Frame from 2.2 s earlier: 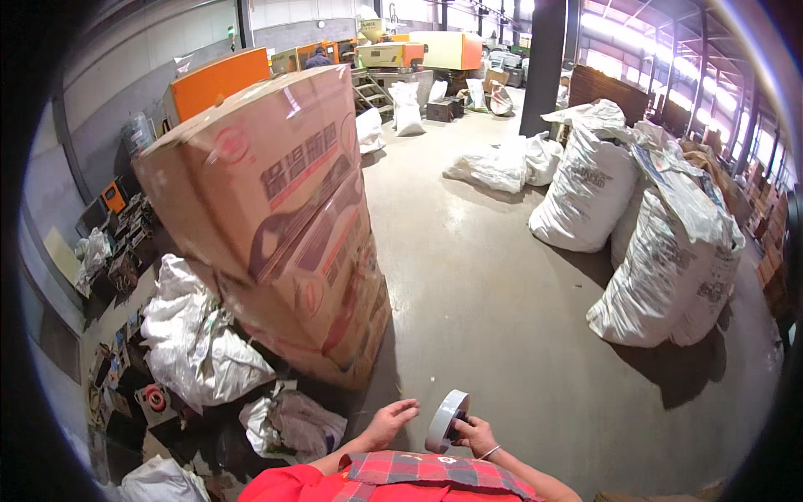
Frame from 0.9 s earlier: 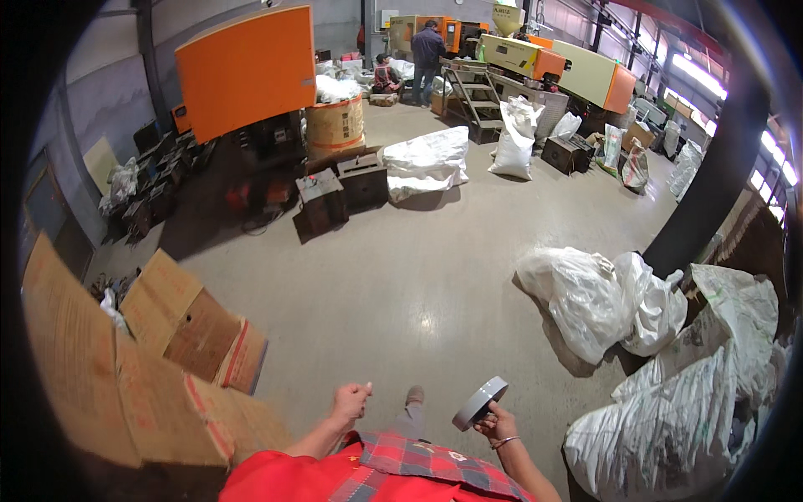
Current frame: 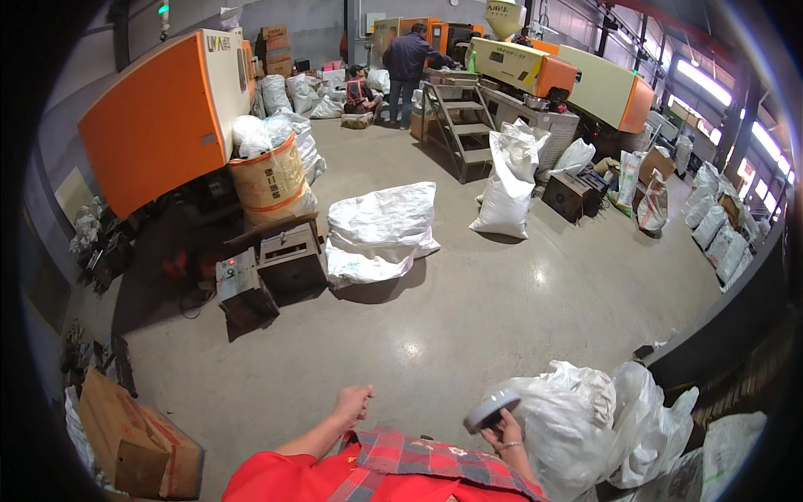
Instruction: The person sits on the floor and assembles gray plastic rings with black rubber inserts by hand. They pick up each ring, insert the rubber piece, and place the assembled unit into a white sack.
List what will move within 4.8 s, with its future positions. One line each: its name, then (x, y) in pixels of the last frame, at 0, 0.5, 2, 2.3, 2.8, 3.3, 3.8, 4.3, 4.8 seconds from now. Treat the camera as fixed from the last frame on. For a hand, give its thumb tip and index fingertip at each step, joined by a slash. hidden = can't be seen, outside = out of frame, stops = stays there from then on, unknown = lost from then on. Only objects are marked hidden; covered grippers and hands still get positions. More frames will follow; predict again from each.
gray ring with fitted black insert: (491, 410) (552, 348) (662, 231) (666, 223) (694, 226) (696, 214) (702, 209) (699, 190) (696, 183)
left hand: (370, 386)/(369, 396) (502, 262)/(501, 270) (659, 229)/(658, 229) (668, 221)/(666, 223) (695, 221)/(696, 224) (696, 213)/(696, 214) (701, 207)/(702, 207) (700, 191)/(698, 189) (694, 184)/(694, 181)
right hand: (503, 408)/(493, 413) (551, 355)/(548, 352) (660, 228)/(655, 230) (666, 227)/(663, 230) (694, 231)/(692, 233) (695, 216)/(697, 219) (702, 210)/(701, 212) (699, 192)/(701, 191) (696, 184)/(696, 185)

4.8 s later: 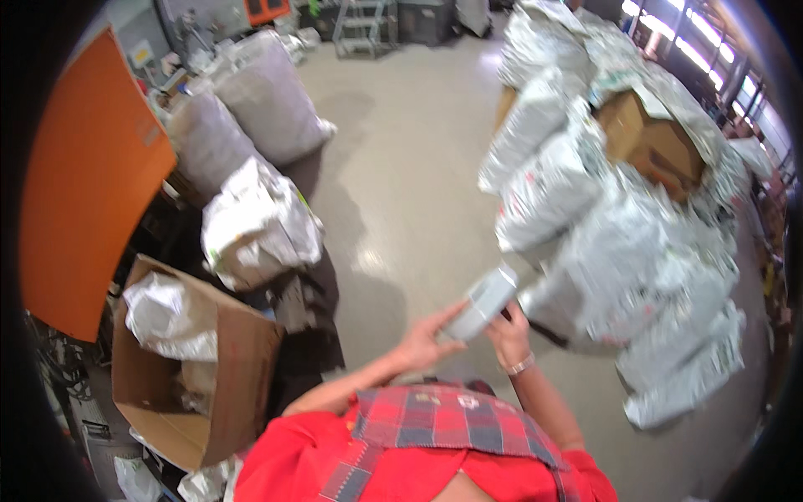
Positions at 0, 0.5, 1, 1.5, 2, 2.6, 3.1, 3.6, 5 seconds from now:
gray ring with fitted black insert: (483, 304) (417, 149) (424, 79) (394, 52) (362, 36) (320, 31) (291, 32) (271, 34) (222, 45)
left hand: (459, 344)/(462, 299) (418, 167)/(407, 151) (423, 83)/(420, 78) (393, 53)/(390, 50) (361, 37)/(360, 36) (321, 30)/(319, 31) (292, 29)/(290, 30) (273, 32)/(270, 33) (224, 46)/(222, 46)
right hand: (489, 312)/(491, 295) (423, 149)/(420, 150) (431, 80)/(424, 87) (398, 52)/(393, 59) (366, 35)/(363, 41) (323, 30)/(321, 37) (294, 32)/(293, 37) (274, 34)/(273, 36) (228, 41)/(228, 41)

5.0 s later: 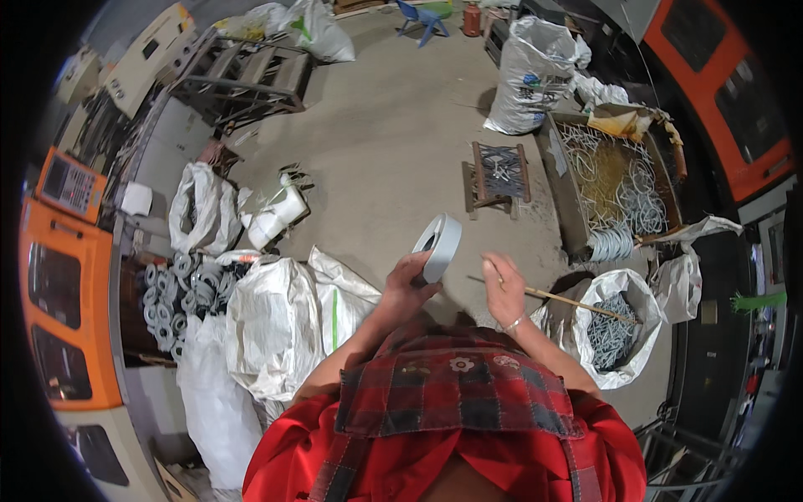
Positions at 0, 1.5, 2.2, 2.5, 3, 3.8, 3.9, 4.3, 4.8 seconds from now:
gray ring with fitted black insert: (438, 248) (523, 146) (491, 97) (468, 67) (405, 77) (256, 194) (246, 209) (221, 323) hidden
left hand: (436, 290)/(433, 256) (505, 166)/(525, 144) (406, 125)/(407, 122) (376, 130)/(371, 135) (358, 105)/(358, 118) (254, 193)/(258, 197) (246, 204)/(250, 209) (224, 304)/(234, 324) (242, 254)/(246, 256)
right hand: (485, 268)/(485, 256) (533, 182)/(523, 184) (486, 99)/(499, 102) (450, 76)/(471, 71) (407, 84)/(410, 74) (291, 155)/(278, 157) (281, 157)/(271, 160) (222, 198)/(215, 200) (204, 223)/(205, 225)

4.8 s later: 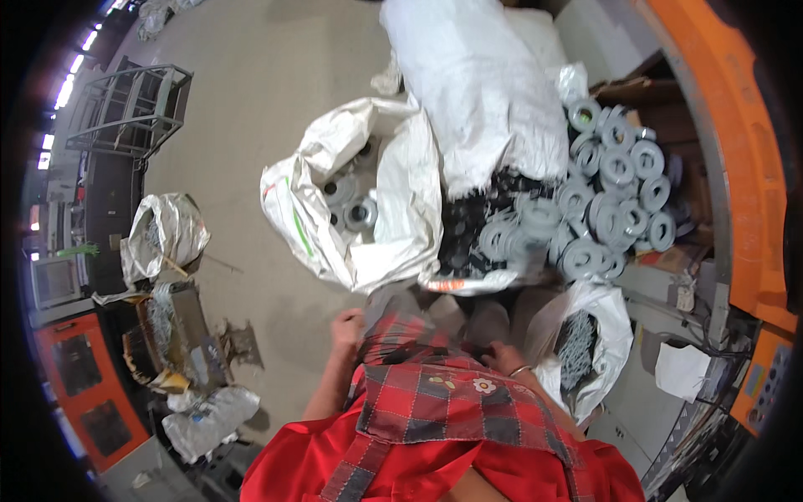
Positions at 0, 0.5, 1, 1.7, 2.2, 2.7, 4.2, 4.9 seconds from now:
gray plastic ring: (540, 216) (540, 216) (540, 216) (540, 216) (540, 216) (540, 216) (486, 242) (489, 244)
black rubber insert: hidden hidden hidden (425, 306) (484, 284) (538, 257) (492, 247) (495, 245)
left hand: (361, 315)/(361, 312) (421, 310)/(423, 307) (432, 303)/(429, 301) (424, 298)/(420, 295) (477, 276)/(474, 275) (523, 210)/(515, 212) (478, 256)/(481, 239) (480, 254)/(483, 245)
right hand: (481, 355)/(489, 349) (517, 334)/(517, 326) (511, 313)/(509, 309) (495, 307)/(496, 300) (483, 294)/(493, 273) (547, 258)/(542, 246) (489, 257)/(499, 238) (485, 251)/(503, 237)

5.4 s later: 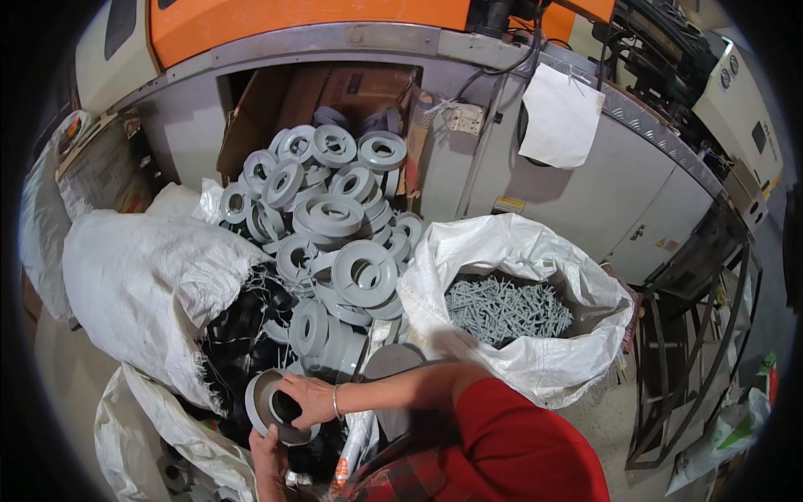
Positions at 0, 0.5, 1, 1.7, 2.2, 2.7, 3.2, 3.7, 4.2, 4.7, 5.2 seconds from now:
gray plastic ring: (281, 407) (279, 412) (268, 407) (290, 408) (268, 423) (254, 432) (239, 426) (231, 414) (233, 403) (237, 410) (239, 412)
black rubber insert: (287, 404) (292, 407) (284, 396) (322, 377) (625, 75) hidden hidden hidden hidden hidden hidden
black rubber insert: hidden hidden hidden hidden hidden hidden hidden (269, 350) (263, 391) (273, 392) (273, 399)
left hand: (273, 425)/(269, 408) (277, 421)/(275, 405) (256, 420)/(268, 406) (268, 406)/(272, 405) (249, 417)/(248, 415) (240, 429)/(235, 424) (245, 417)/(248, 420) (256, 411)/(256, 412) (250, 409)/(255, 402) (270, 415)/(269, 407) (279, 421)/(269, 413)
right hand: (298, 424)/(276, 386) (307, 425)/(281, 396) (296, 363)/(301, 366) (376, 397)/(337, 382) (624, 75)/(639, 83) (510, 117)/(505, 117) (295, 344)/(294, 339) (270, 359)/(271, 352) (276, 405)/(254, 381) (274, 398)/(274, 388) (275, 402)/(292, 404)

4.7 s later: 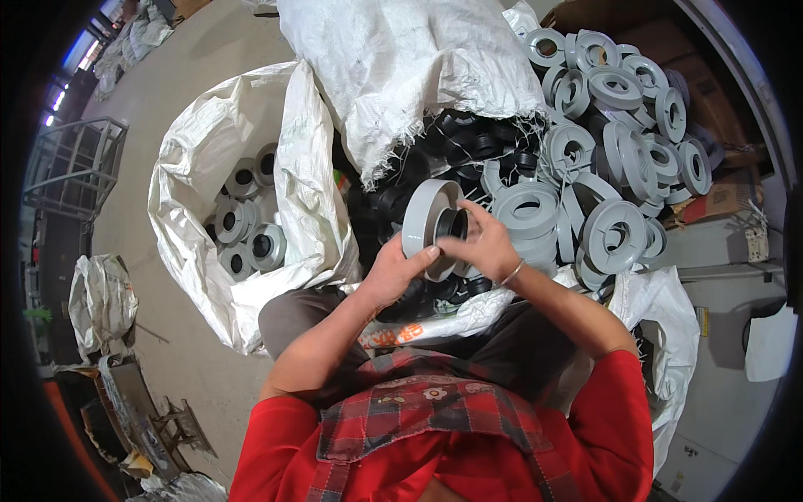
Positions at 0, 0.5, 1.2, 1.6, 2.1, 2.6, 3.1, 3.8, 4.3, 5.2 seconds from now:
gray plastic ring: (434, 228) (432, 232) (387, 264) stops
gray plastic ring: (526, 210) (526, 210) (418, 245) (402, 233) (438, 235) (431, 231) (392, 218) (389, 209) stops
black rubber insert: hidden hidden hidden (496, 193) (454, 236) (445, 233) (394, 222) (390, 217) stops
gray plastic ring: hidden hidden (516, 236) (516, 236) (516, 236) (516, 236) (525, 236) (411, 226) (433, 222) (427, 230)
black rubber insert: hidden hidden hidden hidden hidden hidden hidden (464, 134) (451, 220) (447, 228)
left hand: (432, 247)/(432, 233) (435, 262)/(429, 240) (411, 235)/(415, 236) (404, 225)/(407, 231) (425, 234)/(436, 232) (431, 252)/(434, 244) (423, 262)/(406, 231) (409, 229)/(408, 223) (414, 224)/(425, 218) (433, 264)/(424, 233)
right hand: (449, 234)/(454, 223) (446, 237)/(448, 250) (478, 197)/(484, 183) (494, 205)/(499, 194) (455, 259)/(457, 207) (449, 252)/(458, 252) (507, 267)/(522, 249) (471, 146)/(469, 133) (451, 216)/(459, 193) (443, 240)/(445, 248)

